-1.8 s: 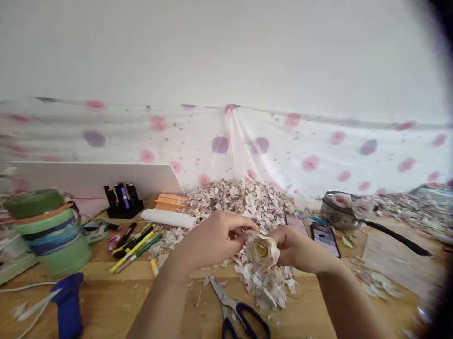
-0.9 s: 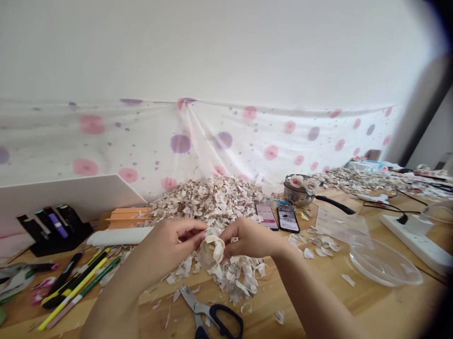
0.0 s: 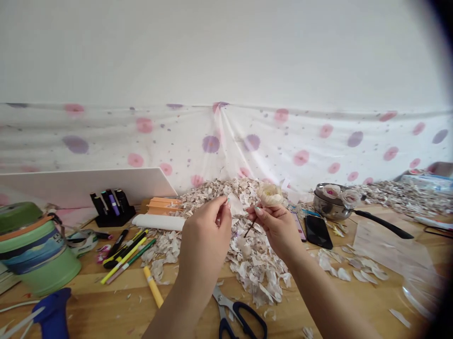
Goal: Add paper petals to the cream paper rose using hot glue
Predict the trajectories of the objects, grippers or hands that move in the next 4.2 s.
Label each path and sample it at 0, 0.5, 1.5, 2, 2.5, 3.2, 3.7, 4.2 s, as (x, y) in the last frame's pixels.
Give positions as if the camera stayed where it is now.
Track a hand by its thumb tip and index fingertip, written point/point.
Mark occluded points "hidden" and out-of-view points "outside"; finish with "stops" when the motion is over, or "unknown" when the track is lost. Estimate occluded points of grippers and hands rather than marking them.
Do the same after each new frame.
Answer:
cream paper rose: (270, 195) (263, 193) (265, 216) (258, 215) (254, 220) stops
pale paper petal: (234, 204) (233, 204) (242, 208) (242, 207) (241, 213) (240, 214) hidden hidden
left hand: (226, 206)/(228, 200) (225, 205)/(226, 199) (236, 215)/(242, 209) (241, 214)/(242, 207) (243, 210)/(246, 204) (244, 207)/(245, 223) (243, 205)/(248, 207) (242, 207)/(252, 210)
right hand: (256, 209)/(257, 208) (255, 213)/(254, 209) (249, 223)/(252, 219) (253, 225)/(253, 209) (251, 231)/(250, 224) (254, 238)/(253, 228) (260, 228)/(255, 227) (264, 227)/(257, 227)

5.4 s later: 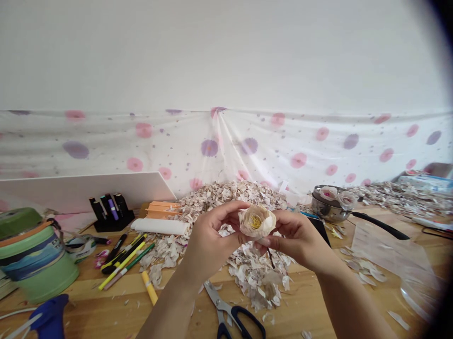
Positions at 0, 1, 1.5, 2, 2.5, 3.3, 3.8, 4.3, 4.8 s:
cream paper rose: (257, 222) (258, 220) (256, 207) (254, 219) (255, 232) (264, 247) (272, 244) (274, 233) (269, 234)
left hand: (255, 230)/(252, 209) (243, 237)/(249, 206) (255, 222)/(250, 204) (265, 244)/(268, 237) (251, 231)/(261, 232) (268, 246)/(270, 252) (265, 241)/(276, 237) (253, 231)/(267, 230) (243, 225)/(260, 225)
right hand: (260, 243)/(258, 236) (264, 231)/(267, 242) (258, 221)/(255, 240) (257, 238)/(247, 266) (279, 254)/(279, 218) (284, 268)/(293, 238) (293, 249)/(288, 235) (273, 239)/(262, 232) (287, 248)/(258, 227)

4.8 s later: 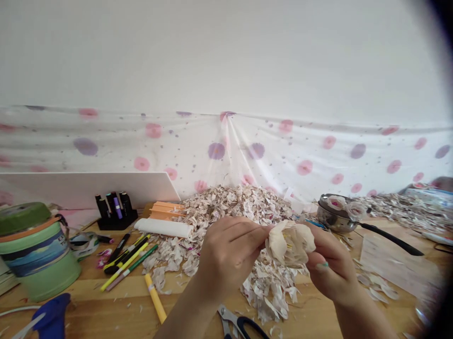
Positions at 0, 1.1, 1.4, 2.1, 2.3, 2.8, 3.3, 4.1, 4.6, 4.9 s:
cream paper rose: (290, 244) (284, 243) (277, 240) (276, 239) (277, 240) (273, 250) (256, 234) (233, 209) (219, 199) (198, 192)
pale paper petal: hidden (290, 228) (288, 227) (284, 225) (285, 224) (304, 217) (293, 214) (196, 335) stops
left hand: (262, 233)/(279, 234) (265, 235)/(273, 227) (261, 234)/(267, 227) (259, 238)/(268, 244) (260, 238)/(266, 233) (260, 235)/(268, 239) (257, 229)/(250, 234) (235, 215)/(228, 218) (238, 205)/(230, 205) (216, 197)/(207, 200)
right hand: (312, 261)/(277, 236) (296, 226)/(284, 257) (295, 225)/(266, 238) (288, 218)/(290, 254) (286, 219)/(284, 251) (318, 207)/(299, 236) (300, 205)/(296, 244) (213, 282)/(221, 292) (235, 240)/(234, 234) (240, 236)/(236, 241)

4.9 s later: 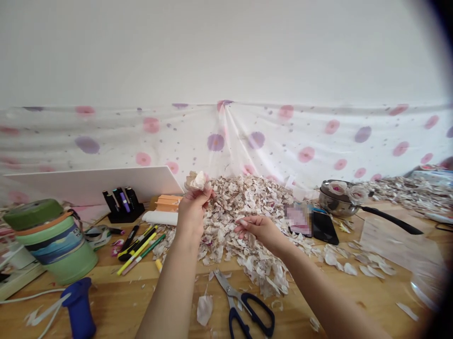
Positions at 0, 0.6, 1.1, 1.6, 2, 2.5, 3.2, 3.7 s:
cream paper rose: (197, 182) (205, 177) (225, 295) outside outside outside (213, 336) outside
cream paper petal: hidden hidden (242, 301) outside outside outside outside outside
left hand: (215, 185)/(207, 189) (214, 191)/(200, 196) (226, 282)/(204, 300) outside outside outside outside outside
right hand: (240, 222)/(237, 227) (245, 226)/(245, 215) (234, 297)/(229, 260) outside outside outside outside outside

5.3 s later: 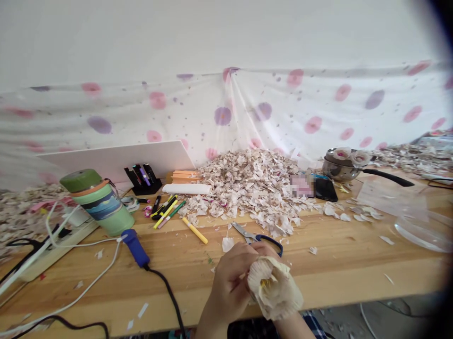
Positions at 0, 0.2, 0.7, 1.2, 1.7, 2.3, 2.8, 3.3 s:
cream paper rose: (273, 287) (259, 280) (251, 254) (255, 229) (254, 221) (255, 231) (250, 233) (244, 225)
cream paper petal: (287, 301) (269, 297) (263, 264) hidden hidden hidden hidden hidden
left hand: (258, 272)/(272, 280) (256, 263)/(256, 278) (251, 246)/(246, 266) (249, 239)/(254, 259) (252, 237)/(258, 241) (252, 242)/(260, 258) (245, 241)/(256, 258) (244, 242)/(252, 254)
right hand: (248, 256)/(250, 273) (248, 256)/(250, 269) (245, 258)/(248, 272) (242, 256)/(249, 270) (243, 257)/(244, 271) (247, 255)/(249, 277) (246, 255)/(241, 270) (244, 256)/(241, 268)

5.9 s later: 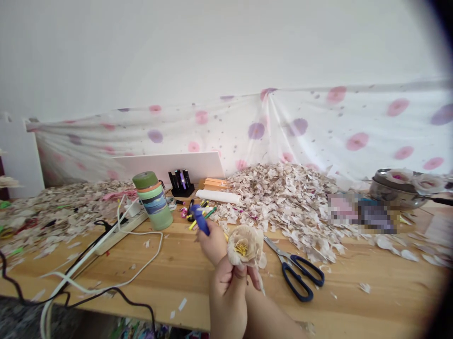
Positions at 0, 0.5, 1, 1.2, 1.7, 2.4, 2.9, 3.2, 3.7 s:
cream paper rose: (245, 246) (245, 224) (246, 222) (250, 223) (252, 223) stops
blue hot glue gun: hidden (327, 251) (306, 290) (299, 288) (302, 287) (305, 284) (306, 281) (306, 278) (310, 279)
left hand: (242, 259)/(253, 276) (248, 248)/(256, 253) (252, 244)/(253, 254) (255, 245)/(256, 255) (257, 246)/(258, 259) (258, 246)/(259, 257) (259, 245)/(259, 250) (258, 244)/(255, 253) (257, 244)/(256, 257)

